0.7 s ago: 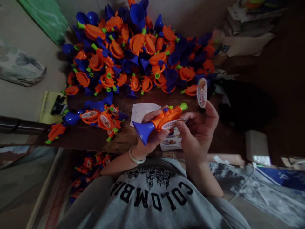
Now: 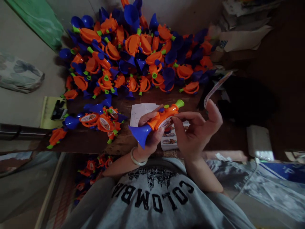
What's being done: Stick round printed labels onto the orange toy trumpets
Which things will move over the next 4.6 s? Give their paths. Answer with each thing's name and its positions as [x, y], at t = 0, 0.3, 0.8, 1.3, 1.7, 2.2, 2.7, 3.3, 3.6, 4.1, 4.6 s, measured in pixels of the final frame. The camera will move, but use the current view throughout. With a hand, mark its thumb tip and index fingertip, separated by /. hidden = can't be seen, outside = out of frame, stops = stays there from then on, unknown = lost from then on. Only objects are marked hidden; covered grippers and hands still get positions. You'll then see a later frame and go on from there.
orange toy trumpet: [162, 118] [162, 118] [162, 118] [172, 108] [154, 119] [159, 120] [159, 119] [155, 120] [150, 119] [99, 115] hidden
oval printed label: [165, 123] [165, 123] [164, 123] [171, 113] hidden hidden hidden hidden hidden hidden hidden
oval printed label: [217, 88] [207, 85] [208, 84] [224, 81] [155, 115] [161, 125] [161, 125] [158, 125] [153, 121] hidden hidden
right hand: [172, 119]/[205, 102] [172, 117]/[206, 98] [172, 117]/[208, 97] [179, 112]/[218, 93] [155, 144]/[165, 123] [166, 119]/[171, 118] [167, 120]/[171, 119] [165, 118]/[168, 115] [167, 113]/[189, 94] [153, 120]/[158, 109] [151, 120]/[153, 109]

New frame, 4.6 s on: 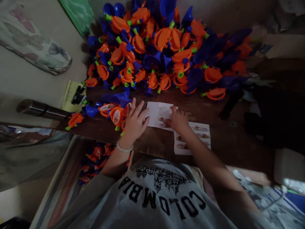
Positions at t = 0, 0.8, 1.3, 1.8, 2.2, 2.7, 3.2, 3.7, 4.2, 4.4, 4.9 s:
bunch of labelled orange toy trumpets: [116, 113] [114, 116] [105, 134] [104, 151] [110, 150] hidden hidden hidden hidden hidden hidden
oval printed label: hidden hidden hidden hidden hidden hidden hidden [162, 140] [174, 141] [182, 142] [182, 117]
nearly empty white label sheet: [159, 115] [159, 115] [159, 115] [159, 115] [159, 114] [158, 116] [158, 122] [158, 134] [163, 136] [161, 139] [160, 138]
left hand: [147, 116]/[149, 109] [115, 97]/[110, 88] [98, 132]/[100, 130] [86, 149]/[86, 151] [114, 144]/[112, 139] [119, 146]/[118, 143] unknown
right hand: [166, 120]/[170, 109] [131, 127]/[131, 106] [114, 149]/[106, 137] [116, 164]/[110, 163] [160, 127]/[157, 115] [164, 118]/[163, 118] [172, 142]/[169, 132] [170, 139]/[165, 132] [174, 140]/[168, 142] [175, 146]/[170, 149] [177, 142]/[186, 128]

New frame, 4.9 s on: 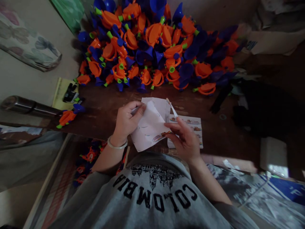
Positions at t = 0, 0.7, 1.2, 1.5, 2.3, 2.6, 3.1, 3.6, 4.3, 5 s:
orange toy trumpet: [206, 89] [206, 89] [203, 89] [203, 91] [190, 100] [171, 108] [175, 114] [174, 112] [170, 112] [169, 112]
oval printed label: [160, 137] [181, 132] [206, 81] [207, 81] [245, 76] [231, 95] [177, 120] [175, 119] [172, 116] [171, 116]
oval printed label: [172, 108] [187, 135] [210, 78] [211, 78] [270, 75] [294, 103] [222, 89] [215, 86] [217, 85] [226, 80]
nearly empty white label sheet: [150, 127] [147, 111] [155, 111] [155, 110] [155, 104] stops
left hand: [145, 107]/[145, 108] [151, 96]/[152, 97] [163, 97]/[165, 97] [161, 100]/[163, 97] [176, 101]/[191, 104] [170, 107]/[166, 95] [174, 127]/[168, 106] [174, 126]/[167, 106] [169, 121]/[164, 108] [166, 122]/[160, 109]
right hand: [168, 133]/[175, 117] [180, 136]/[178, 131] [207, 96]/[203, 87] [205, 95]/[200, 84] [200, 106]/[267, 82] [214, 114]/[284, 105] [186, 118]/[229, 95] [184, 117]/[223, 92] [180, 114]/[221, 92] [183, 110]/[230, 90]

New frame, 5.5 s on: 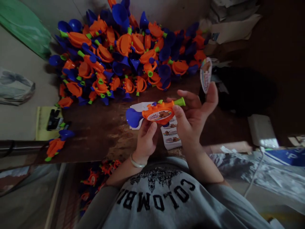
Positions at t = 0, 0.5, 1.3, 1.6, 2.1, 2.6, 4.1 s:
orange toy trumpet: [159, 113] [154, 123] [157, 122] [155, 121] [154, 124] [103, 125] [103, 129]
oval printed label: [206, 74] [161, 105] [160, 126] [157, 126] [157, 126] hidden [101, 128]
sheet of printed labels: [172, 135] [172, 135] [172, 135] [172, 135] [172, 135] [178, 130] [168, 130]
left hand: [154, 122]/[153, 114] [157, 133]/[147, 111] [157, 135]/[151, 115] [155, 132]/[149, 117] [151, 132]/[145, 119] [120, 129]/[113, 121] [159, 130]/[157, 129]
right hand: [176, 105]/[210, 81] [163, 134]/[168, 118] [163, 120]/[166, 119] [160, 120]/[162, 119] [166, 114]/[184, 95] [178, 141]/[171, 136] [181, 128]/[179, 128]

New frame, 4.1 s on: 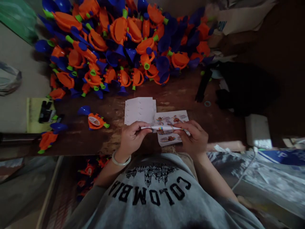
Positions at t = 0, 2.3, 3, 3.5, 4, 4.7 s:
sheet of printed labels: [161, 128] hidden hidden hidden [153, 99] [158, 94]

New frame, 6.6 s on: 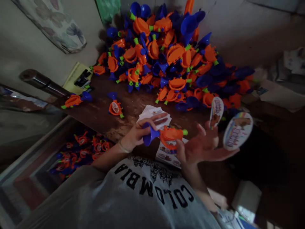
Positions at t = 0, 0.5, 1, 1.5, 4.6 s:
orange toy trumpet: [171, 137] [161, 127] [163, 129] [165, 128] [161, 137]
oval printed label: [216, 112] [168, 140] [158, 139] [160, 138] hidden
oval printed label: [238, 131] [211, 125] [190, 124] [195, 125] [188, 144]
left hand: [150, 123]/[152, 127] [154, 139]/[156, 129] [155, 150]/[151, 135] [158, 146]/[156, 137] [164, 152]/[165, 134]
right hand: [183, 138]/[239, 148] [175, 139]/[206, 132] [166, 139]/[199, 133] [168, 139]/[203, 134] [164, 159]/[177, 153]

